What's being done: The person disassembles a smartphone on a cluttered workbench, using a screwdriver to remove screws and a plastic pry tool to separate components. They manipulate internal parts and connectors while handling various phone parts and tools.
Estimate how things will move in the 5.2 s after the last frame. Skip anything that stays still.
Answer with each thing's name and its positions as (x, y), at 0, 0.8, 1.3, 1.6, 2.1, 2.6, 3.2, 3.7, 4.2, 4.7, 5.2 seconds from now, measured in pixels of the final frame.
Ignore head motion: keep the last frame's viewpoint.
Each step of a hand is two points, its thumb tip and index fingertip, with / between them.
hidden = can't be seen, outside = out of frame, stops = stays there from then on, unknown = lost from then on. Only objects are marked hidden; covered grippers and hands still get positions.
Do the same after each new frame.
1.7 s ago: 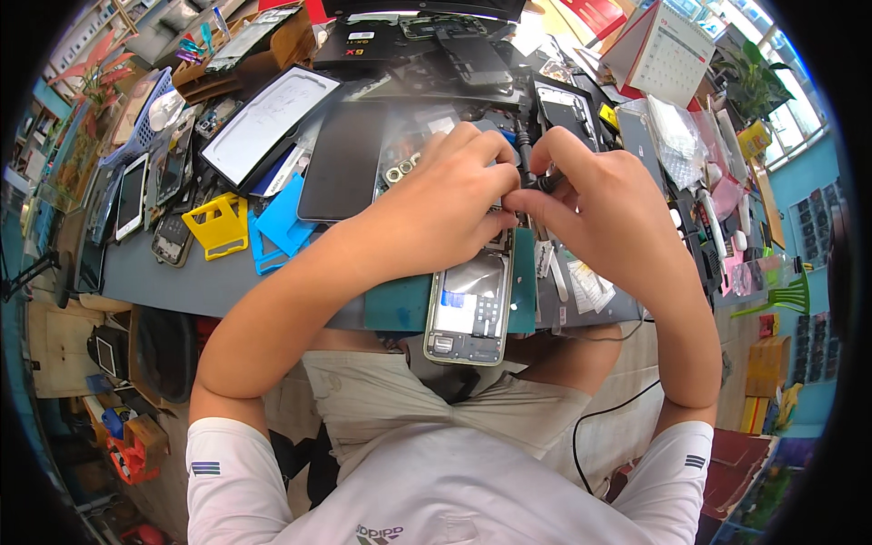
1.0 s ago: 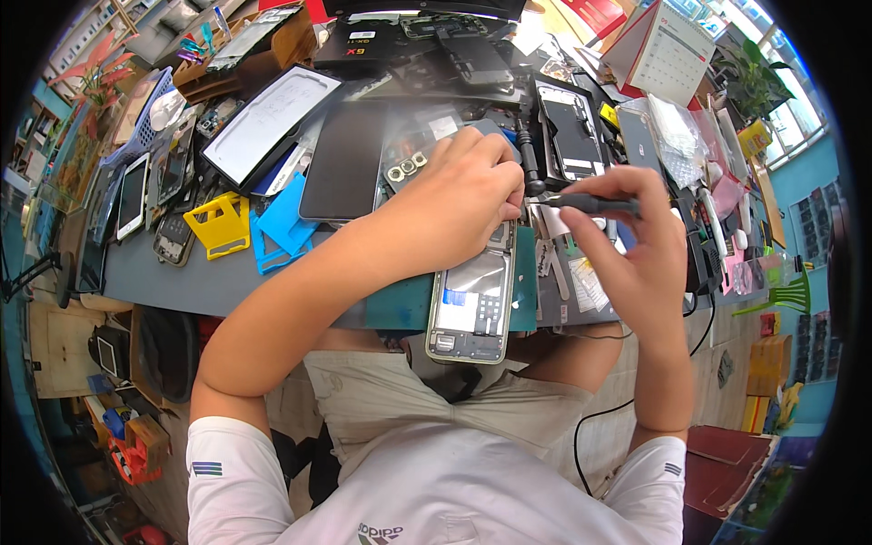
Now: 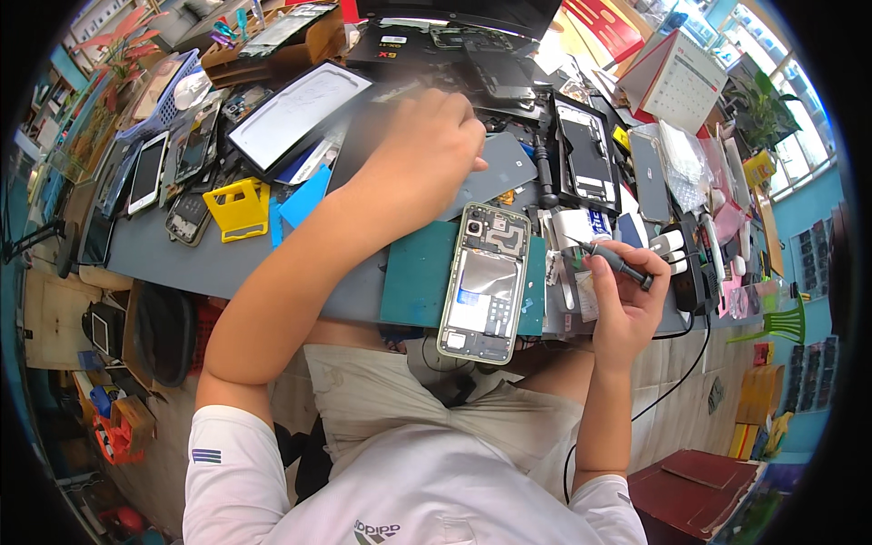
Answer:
dark grey precision screwdriver: (613, 262) (583, 238) (550, 216) (547, 222) (556, 216) (560, 212) (564, 206) (566, 217) (565, 213) (628, 259) (623, 265)
left hand: (478, 164)/(465, 151) (507, 263)/(516, 226) (508, 260)/(515, 222) (509, 262)/(513, 225) (512, 259)/(519, 226) (527, 243)/(534, 218) (529, 236)/(534, 215) (525, 239)/(527, 220) (521, 240)/(521, 220) (530, 231)/(528, 216) (514, 216)/(516, 198)
right hand: (594, 265)/(626, 254) (561, 243)/(584, 223) (525, 223)/(549, 199) (532, 239)/(552, 202) (543, 233)/(554, 200) (541, 233)/(564, 195) (538, 222)/(560, 187) (549, 232)/(563, 196) (545, 232)/(567, 207) (609, 257)/(638, 248) (609, 263)/(636, 257)

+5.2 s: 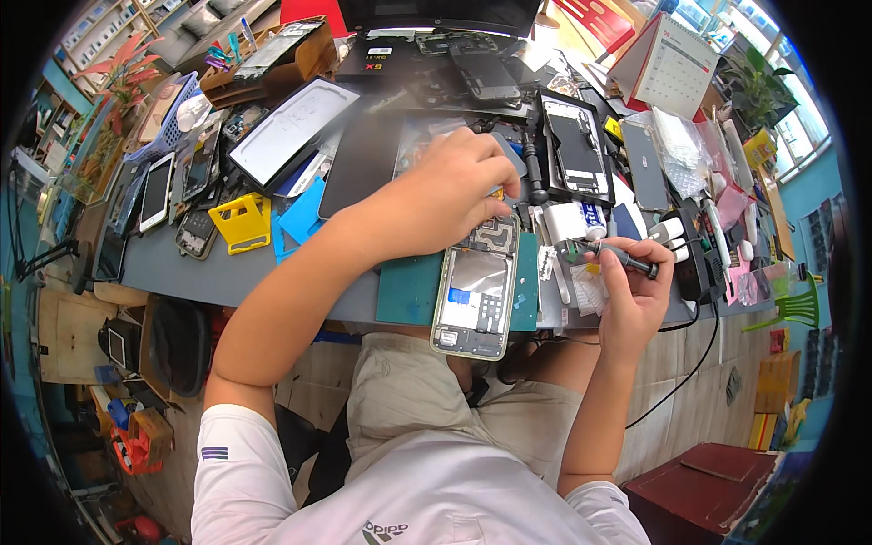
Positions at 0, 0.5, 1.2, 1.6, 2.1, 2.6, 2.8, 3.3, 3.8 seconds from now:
dark grey precision screwdriver: (620, 256) (619, 256) (616, 256) (607, 254) (559, 205) (552, 205) (550, 204) (510, 192) (511, 201)
left hand: (504, 214)/(505, 196) (515, 219)/(508, 208) (494, 211)/(498, 199) (445, 176)/(439, 168) (469, 223)/(464, 193) (481, 256)/(488, 214) (483, 254)/(491, 214) (476, 253)/(482, 216) (477, 252)/(479, 215)
right hand: (605, 255)/(633, 247) (604, 255)/(630, 246) (602, 255)/(628, 245) (583, 251)/(611, 237) (534, 210)/(558, 193) (527, 211)/(551, 190) (524, 210)/(550, 192) (494, 200)/(516, 175) (488, 217)/(514, 178)

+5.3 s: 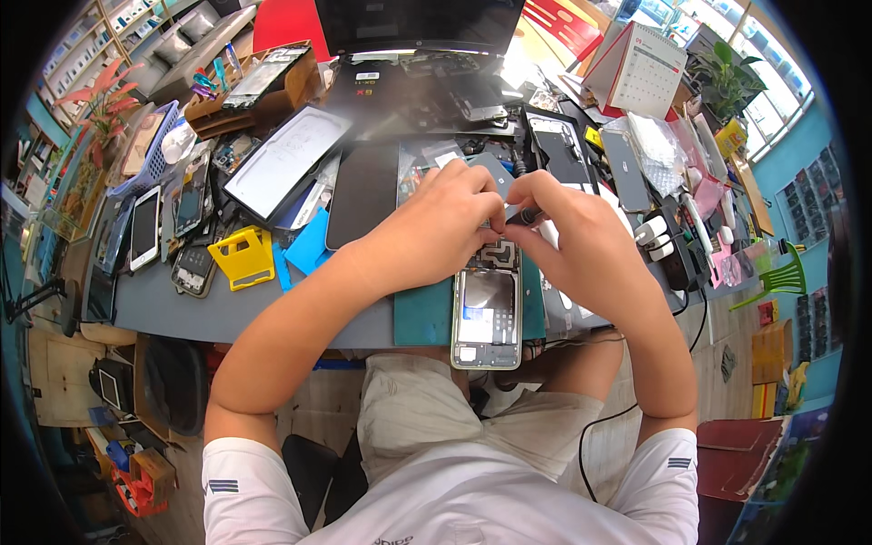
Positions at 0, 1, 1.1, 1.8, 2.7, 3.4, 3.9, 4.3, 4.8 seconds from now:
dark grey precision screwdriver: (522, 217) (611, 268) (611, 268) (609, 265) (516, 240) (478, 234) (481, 231) stops
left hand: (488, 237)/(491, 224) (491, 232)/(490, 218) (490, 229)/(489, 216) (441, 187)/(447, 179) (456, 290)/(463, 222) (454, 287)/(467, 217) (459, 286)/(466, 219) stops
right hand: (507, 236)/(521, 202) (592, 270)/(616, 256) (592, 271)/(616, 257) (597, 267)/(618, 254) (489, 253)/(512, 229) (464, 245)/(479, 224) (464, 244)/(473, 216) stops

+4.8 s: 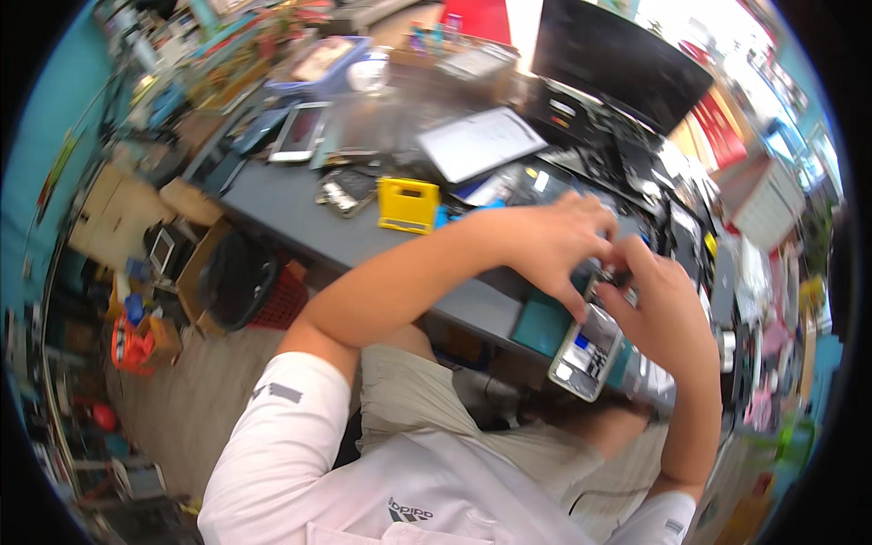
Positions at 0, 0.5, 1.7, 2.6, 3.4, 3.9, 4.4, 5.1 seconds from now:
dark grey precision screwdriver: (616, 277) (638, 273) hidden hidden hidden hidden hidden (609, 281)
left hand: (570, 316)/(597, 272) (582, 319)/(603, 266) (558, 258)/(592, 235) (553, 290)/(595, 264) (568, 294)/(595, 277) (576, 298)/(598, 283) (569, 298)/(591, 284) (560, 255)/(587, 256)
right hand: (595, 284)/(617, 266) (616, 278)/(632, 264) (599, 278)/(610, 247) (577, 289)/(597, 264) (585, 286)/(602, 267) (590, 289)/(607, 269) (587, 296)/(609, 273) (590, 289)/(612, 267)

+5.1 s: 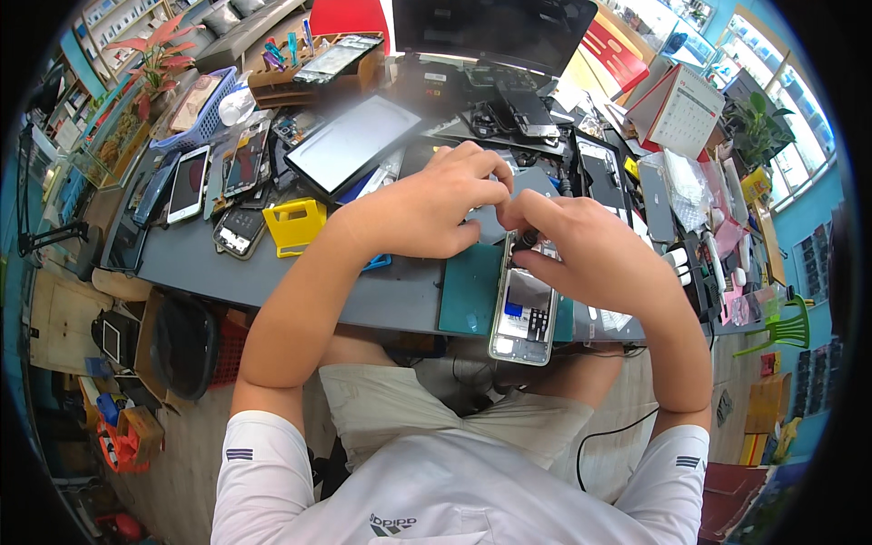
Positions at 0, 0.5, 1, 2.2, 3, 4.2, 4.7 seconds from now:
dark grey precision screwdriver: (526, 238) (528, 236) (532, 255) (624, 279) (621, 279) (573, 231) (570, 228)
left hand: (468, 226)/(497, 219) (488, 253)/(501, 236) (503, 269)/(511, 248) (498, 257)/(498, 246) (494, 260)/(504, 253) (509, 277)/(512, 228) (508, 277)/(512, 231)
right hand: (507, 253)/(524, 224) (512, 259)/(522, 225) (519, 270)/(533, 242) (609, 279)/(628, 269) (604, 280)/(623, 270) (549, 238)/(572, 221) (546, 236)/(568, 220)

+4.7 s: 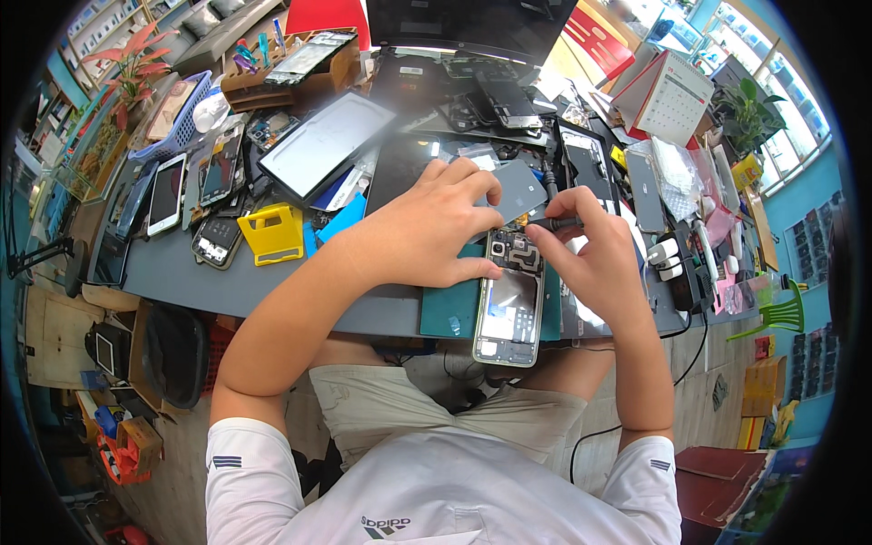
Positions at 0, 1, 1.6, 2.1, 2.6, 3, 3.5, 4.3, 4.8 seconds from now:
dark grey precision screwdriver: (555, 223) (530, 201) (518, 215) (522, 214) (523, 215) (529, 214) (539, 218) (569, 226) (537, 216)
left hand: (491, 276)/(495, 227) (491, 275)/(489, 231) (491, 276)/(491, 232) (490, 276)/(490, 229) (491, 275)/(494, 230) (490, 275)/(493, 231) (491, 273)/(496, 227) (484, 209)/(484, 198) (484, 276)/(492, 225)
right hand: (530, 233)/(552, 215) (510, 220)/(521, 197) (508, 229)/(512, 194) (510, 230)/(514, 192) (513, 227)/(521, 193) (514, 230)/(524, 194) (527, 234)/(540, 204) (551, 232)/(569, 210) (520, 229)/(538, 206)

